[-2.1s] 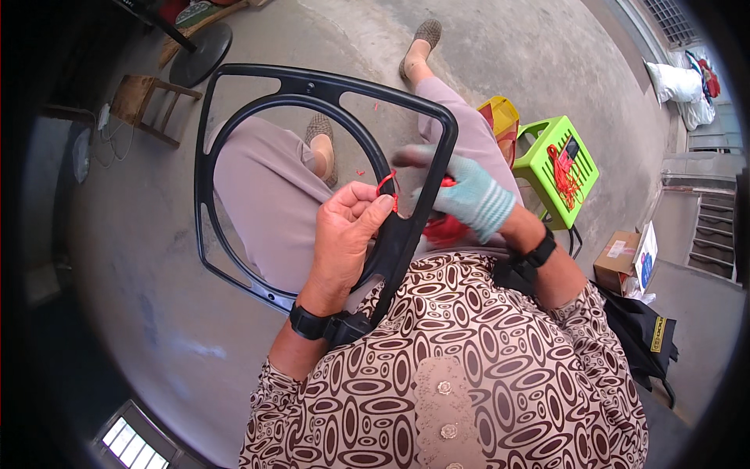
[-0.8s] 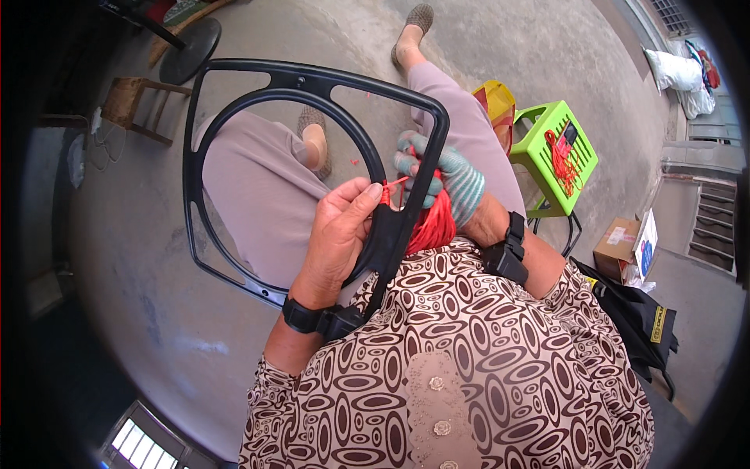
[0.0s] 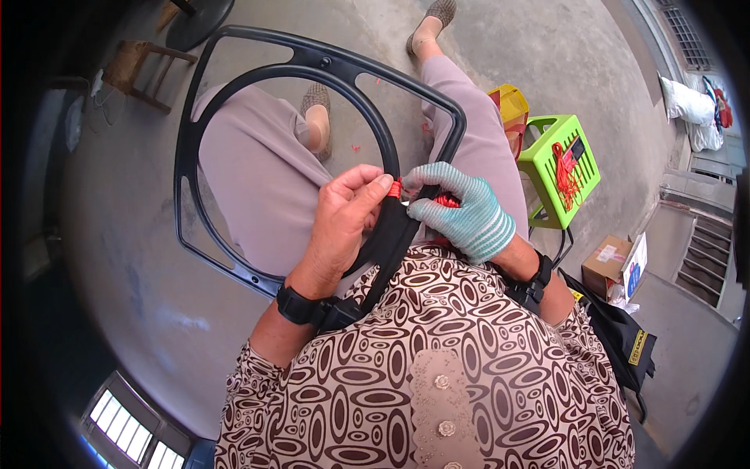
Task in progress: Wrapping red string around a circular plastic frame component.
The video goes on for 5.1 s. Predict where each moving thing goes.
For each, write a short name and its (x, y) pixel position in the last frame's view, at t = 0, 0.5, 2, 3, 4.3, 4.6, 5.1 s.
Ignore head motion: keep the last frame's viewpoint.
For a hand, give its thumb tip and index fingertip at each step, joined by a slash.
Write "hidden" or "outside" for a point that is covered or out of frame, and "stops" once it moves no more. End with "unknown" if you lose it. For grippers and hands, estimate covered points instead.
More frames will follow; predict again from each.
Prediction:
black plastic frame with circular ring: (299, 172) (299, 170) (300, 175) (294, 177) (310, 170) (314, 165) (290, 180)
bundle of red string: (446, 205) (445, 205) (474, 160) (469, 212) (358, 141) (430, 176) (571, 171)
left hand: (382, 178)/(389, 179) (384, 184)/(389, 188) (392, 189)/(406, 195) (386, 190)/(392, 203) (396, 195)/(408, 200) (402, 199)/(412, 190) (363, 181)/(376, 182)
right hand: (413, 209)/(408, 179) (413, 212)/(408, 185) (421, 207)/(407, 185) (474, 144)/(465, 128) (387, 103)/(375, 98) (446, 114)/(366, 120) (602, 146)/(587, 140)

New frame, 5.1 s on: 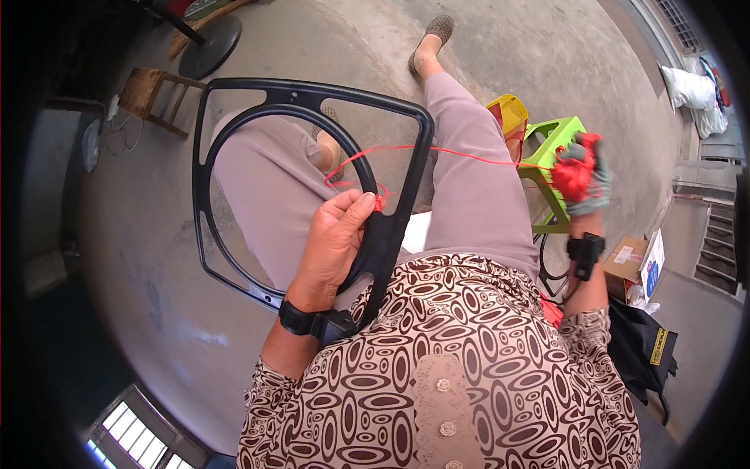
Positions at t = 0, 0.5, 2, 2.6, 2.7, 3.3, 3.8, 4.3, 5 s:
black plastic frame with circular ring: (298, 199) (301, 197) (301, 199) (307, 193) (311, 190) (305, 191) (300, 198) stops
bundle of red string: (574, 172) (494, 185) (459, 196) (421, 138) (367, 149) (413, 158) (584, 192) (421, 193) (446, 199)
left hand: (366, 198)/(379, 198) (370, 197)/(375, 191) (369, 195)/(382, 199) (385, 202)/(396, 203) (389, 205)/(401, 204) (384, 201)/(393, 208) (374, 196)/(382, 190) (371, 198)/(367, 202) (369, 198)/(370, 202)
right hand: (602, 143)/(587, 139) (481, 165)/(473, 148) (473, 138)/(467, 159) (419, 137)/(424, 120) (392, 119)/(392, 109) (436, 123)/(407, 119) (590, 160)/(585, 158) (390, 185)/(389, 176) (421, 196)/(424, 192)

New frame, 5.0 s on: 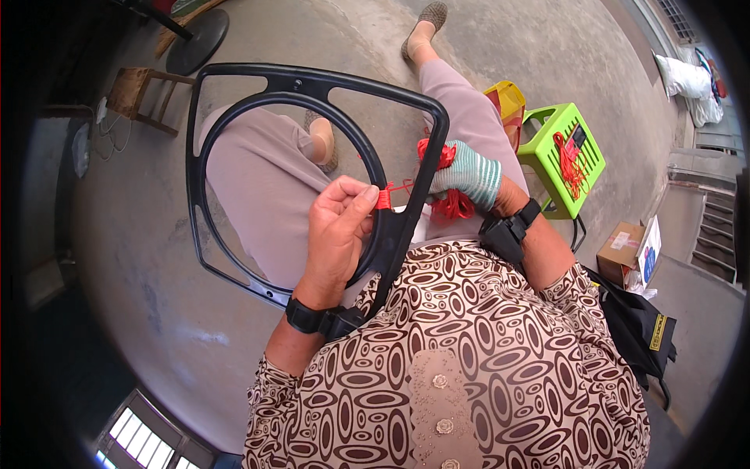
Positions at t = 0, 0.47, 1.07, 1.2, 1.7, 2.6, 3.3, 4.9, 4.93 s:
black plastic frame with circular ring: (298, 191) (307, 185) (307, 181) (304, 183) (297, 191) (299, 191) (311, 182) (304, 189) (303, 188)
bundle of red string: (445, 188) (399, 117) (422, 173) (415, 154) (614, 186) (443, 200) (370, 121) (469, 182) (453, 187)
left hand: (368, 189)/(369, 193) (386, 195)/(397, 195) (394, 194)/(404, 195) (386, 189)/(395, 198) (376, 185)/(380, 184) (374, 190)/(376, 184) (392, 195)/(400, 199) (379, 189)/(382, 193) (375, 187)/(380, 193)
right hand: (420, 185)/(423, 180) (398, 121)/(409, 102) (408, 133)/(359, 138) (452, 100)/(405, 102) (632, 157)/(617, 154) (412, 207)/(406, 194) (389, 104)/(391, 97) (448, 161)/(434, 146) (437, 164)/(424, 151)

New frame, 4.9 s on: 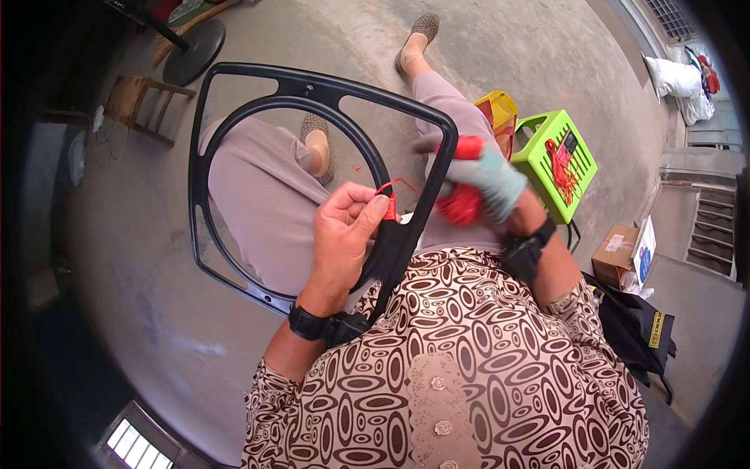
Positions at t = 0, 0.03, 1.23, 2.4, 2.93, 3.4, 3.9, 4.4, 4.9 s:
bundle of red string: (462, 188) (447, 193) (392, 201) (463, 177) (449, 210) (436, 204) (446, 201) (426, 160) (428, 185)
left hand: (375, 195)/(378, 200) (372, 194)/(376, 200) (395, 204)/(403, 193) (380, 193)/(384, 197) (375, 195)/(378, 186) (369, 191)/(372, 198) (369, 190)/(375, 197) (381, 192)/(391, 199) (391, 204)/(399, 191)
right hand: (442, 167)/(428, 154) (431, 171)/(418, 159) (380, 126)/(364, 145) (447, 163)/(440, 149) (418, 197)/(415, 193) (409, 197)/(410, 187) (420, 195)/(419, 188) (425, 140)/(427, 123) (412, 135)/(358, 138)

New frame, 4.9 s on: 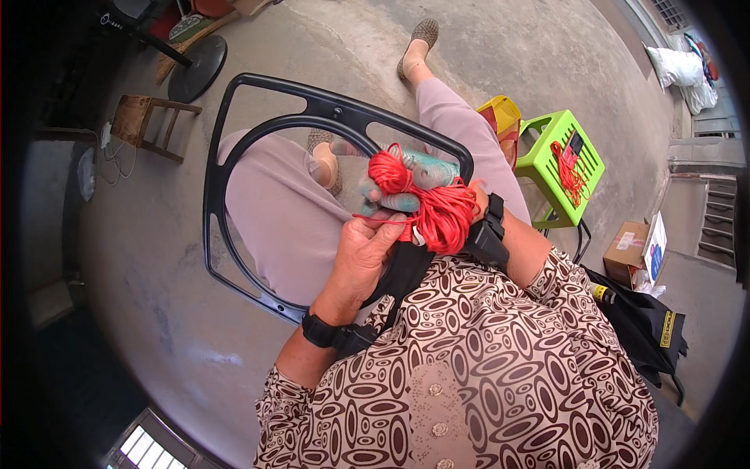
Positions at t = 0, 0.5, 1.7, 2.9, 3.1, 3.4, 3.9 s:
black plastic frame with circular ring: (318, 208) (307, 213) (304, 214) (295, 217) (282, 231) (269, 236) (258, 303)
bundle of red string: (431, 205) (500, 146) (529, 197) (552, 164) (530, 155) (524, 165) (452, 162)
left hand: (398, 221)/(406, 207) (381, 207)/(391, 216) (377, 204)/(388, 209) (362, 205)/(378, 210) (335, 205)/(349, 215) (325, 219)/(341, 227) (312, 302)/(330, 300)
right hand: (413, 158)/(361, 162) (522, 118)/(496, 113) (513, 189)/(513, 179) (563, 128)/(551, 131) (536, 117)/(521, 123) (541, 135)/(506, 149) (449, 165)/(446, 145)

